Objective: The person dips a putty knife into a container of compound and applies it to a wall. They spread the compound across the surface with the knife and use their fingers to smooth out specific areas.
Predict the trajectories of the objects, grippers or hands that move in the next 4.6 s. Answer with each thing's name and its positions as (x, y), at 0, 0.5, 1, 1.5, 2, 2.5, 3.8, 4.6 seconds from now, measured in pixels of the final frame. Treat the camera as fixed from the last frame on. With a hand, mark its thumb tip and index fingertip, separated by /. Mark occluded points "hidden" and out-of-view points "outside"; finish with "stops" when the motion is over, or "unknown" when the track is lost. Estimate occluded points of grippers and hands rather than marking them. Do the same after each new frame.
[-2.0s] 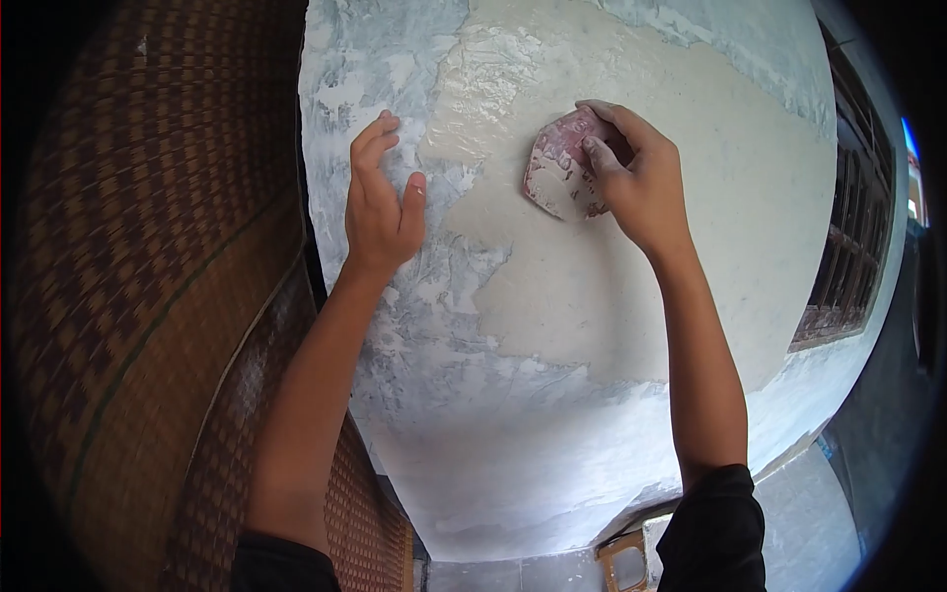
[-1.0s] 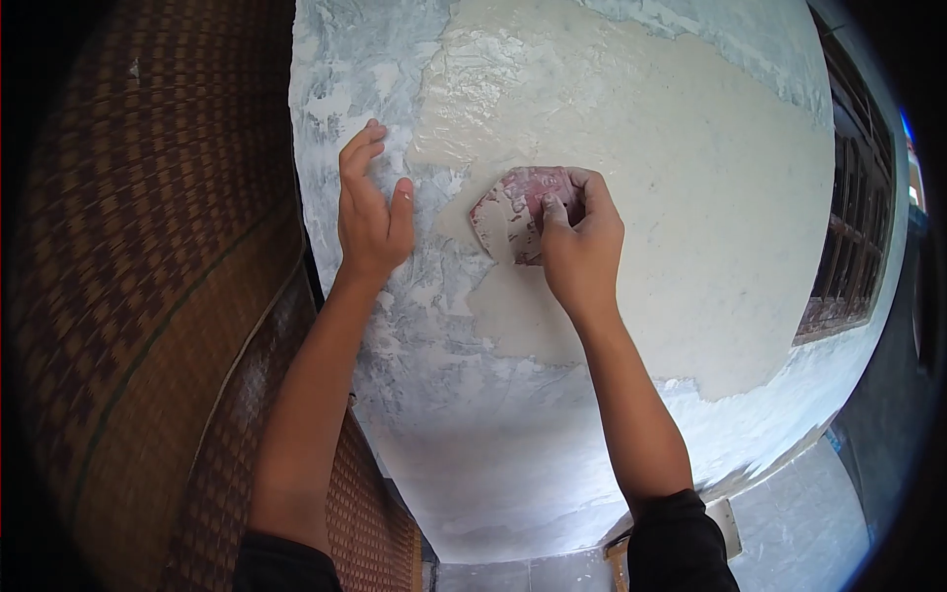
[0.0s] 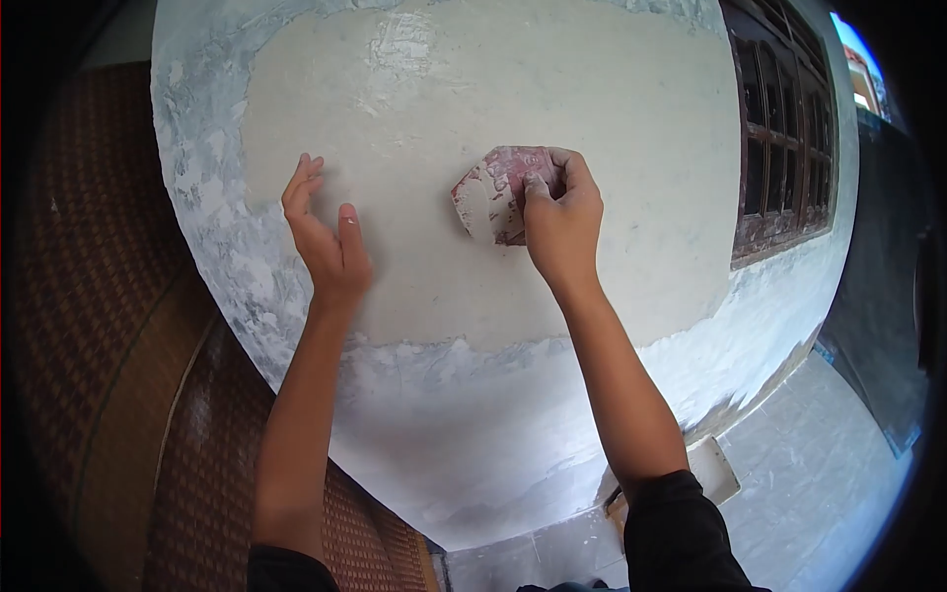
pink hexagonal putty scraper: (505, 194) (712, 269) (771, 382) (740, 463) (715, 502) (705, 502) (705, 498) (687, 503)
left hand: (343, 203)/(321, 175) (675, 277)/(684, 258) (745, 375)/(758, 361) (696, 455)/(705, 438) (666, 500)/(673, 489) (659, 509)/(666, 500) (656, 508)/(661, 498) (651, 506)/(656, 495)
right hand: (535, 179)/(537, 162) (733, 261)/(731, 250) (783, 379)/(783, 376) (750, 461)/(752, 459) (725, 501)/(725, 500) (713, 500)/(712, 505) (713, 495)/(713, 497) (697, 500)/(695, 499)

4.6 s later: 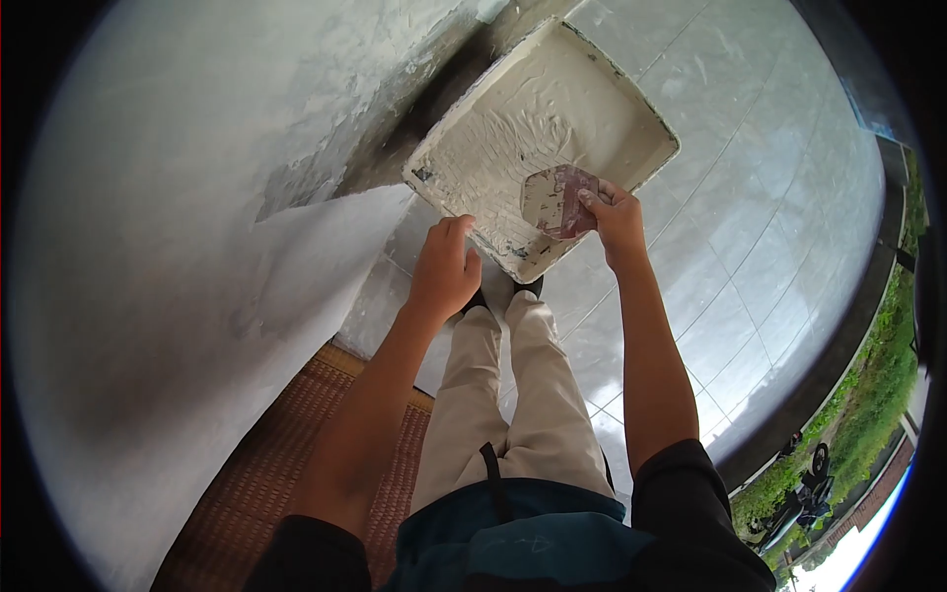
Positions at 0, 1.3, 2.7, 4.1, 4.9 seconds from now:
pink hexagonal putty scraper: (561, 201) (97, 461) hidden hidden hidden
left hand: (471, 252)/(472, 220) (161, 512)/(116, 507) unknown
right hand: (583, 193)/(578, 185) (121, 492)/(87, 438) unknown

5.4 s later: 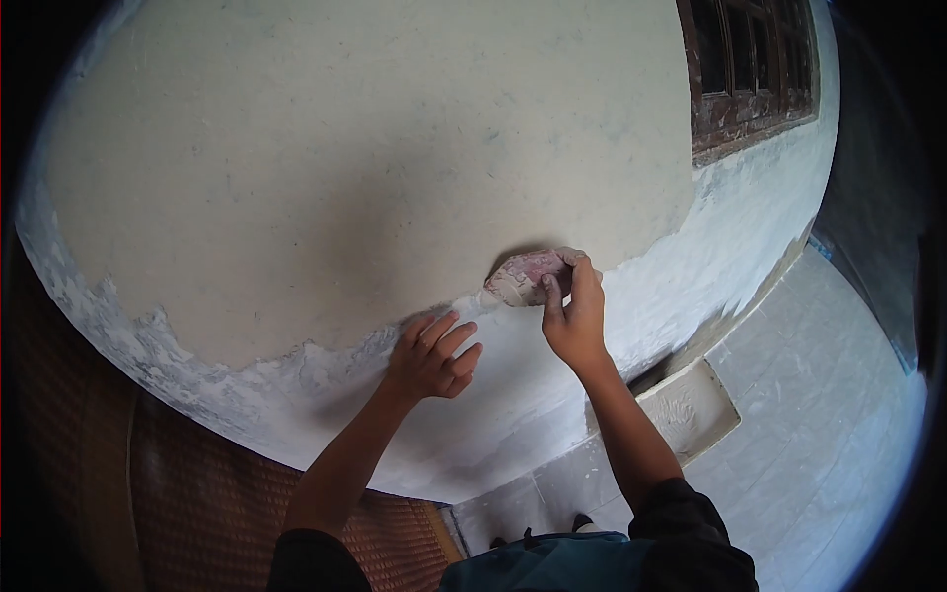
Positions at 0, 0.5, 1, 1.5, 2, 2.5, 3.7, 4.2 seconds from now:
pink hexagonal putty scraper: (530, 277) (535, 289) (549, 286) (535, 299) (568, 268) (561, 284) (561, 306) (546, 305)
right hand: (551, 282)/(554, 258) (555, 292)/(562, 269) (568, 291)/(577, 273) (556, 300)/(562, 282) (587, 270)/(597, 253) (576, 289)/(588, 267) (579, 305)/(592, 292) (561, 307)/(574, 294)

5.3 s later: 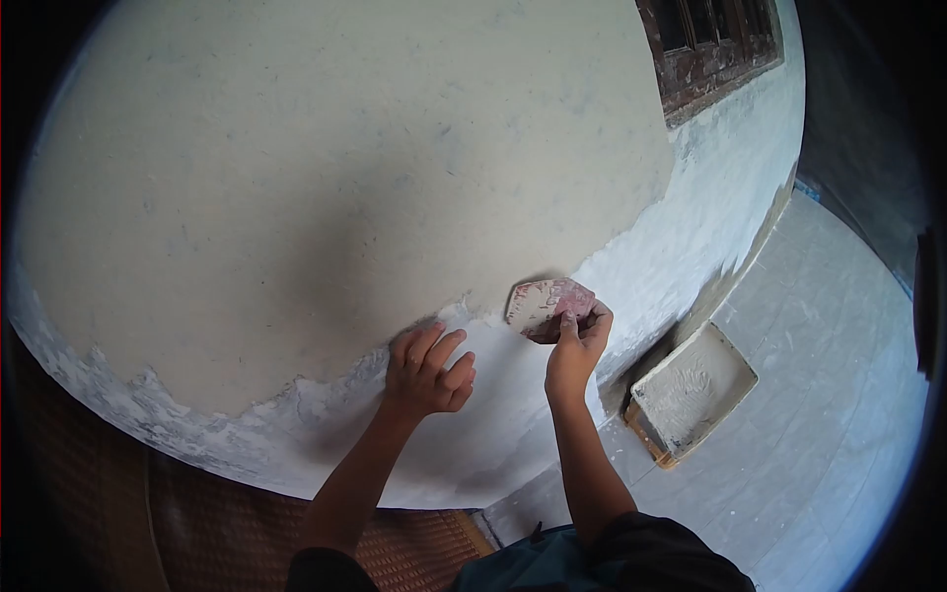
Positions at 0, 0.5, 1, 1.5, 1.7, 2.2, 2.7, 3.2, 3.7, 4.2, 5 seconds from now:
pink hexagonal putty scraper: (549, 309) (532, 305) (559, 307) (554, 297) (537, 307) (570, 302) (545, 304) (544, 306) (576, 304) (517, 316) (553, 290)
right hand: (562, 310)/(572, 297) (551, 307)/(560, 291) (575, 309)/(583, 295) (569, 300)/(577, 288) (556, 309)/(564, 296) (583, 304)/(592, 294) (560, 306)/(568, 293) (561, 308)/(571, 292) (590, 306)/(599, 294) (537, 315)/(548, 296) (568, 291)/(581, 272)

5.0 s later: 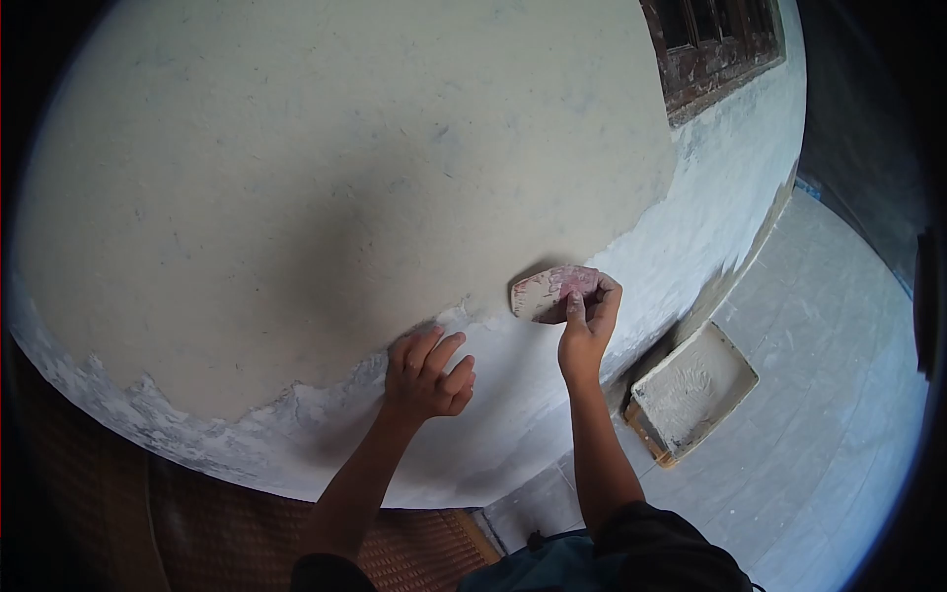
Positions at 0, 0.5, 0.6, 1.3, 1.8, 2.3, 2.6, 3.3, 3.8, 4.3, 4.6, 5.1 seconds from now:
pink hexagonal putty scraper: (553, 293) (562, 285) (532, 297) (549, 305) (596, 314) (634, 331) (647, 345) (725, 419) (720, 431) (722, 449) (730, 436) (724, 378)
right hand: (569, 294)/(582, 275) (580, 283)/(588, 266) (555, 295)/(563, 274) (566, 304)/(576, 292) (611, 317)/(619, 312) (647, 333)/(655, 326) (661, 347)/(666, 339) (736, 421)/(739, 417) (726, 436)/(729, 434) (729, 452)/(732, 451) (740, 438)/(742, 434) (730, 377)/(733, 369)

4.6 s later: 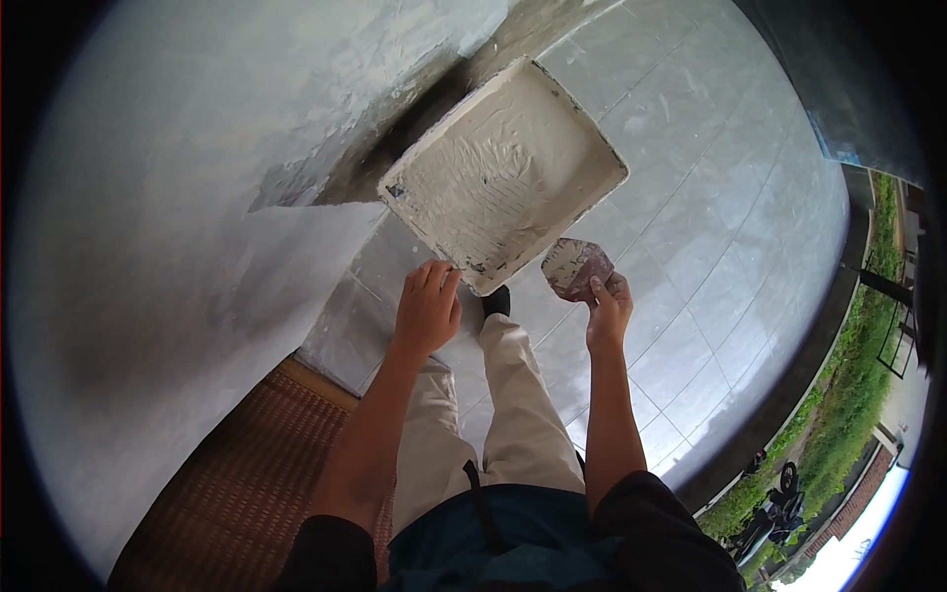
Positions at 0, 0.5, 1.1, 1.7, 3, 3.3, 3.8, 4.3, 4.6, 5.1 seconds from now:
pink hexagonal putty scraper: (577, 269) (561, 168) (557, 176) (535, 218) (94, 443) hidden hidden hidden hidden hidden
right hand: (595, 278)/(599, 269) (575, 169)/(579, 153) (568, 174)/(572, 167) (551, 211)/(556, 205) (123, 471)/(97, 436) unknown

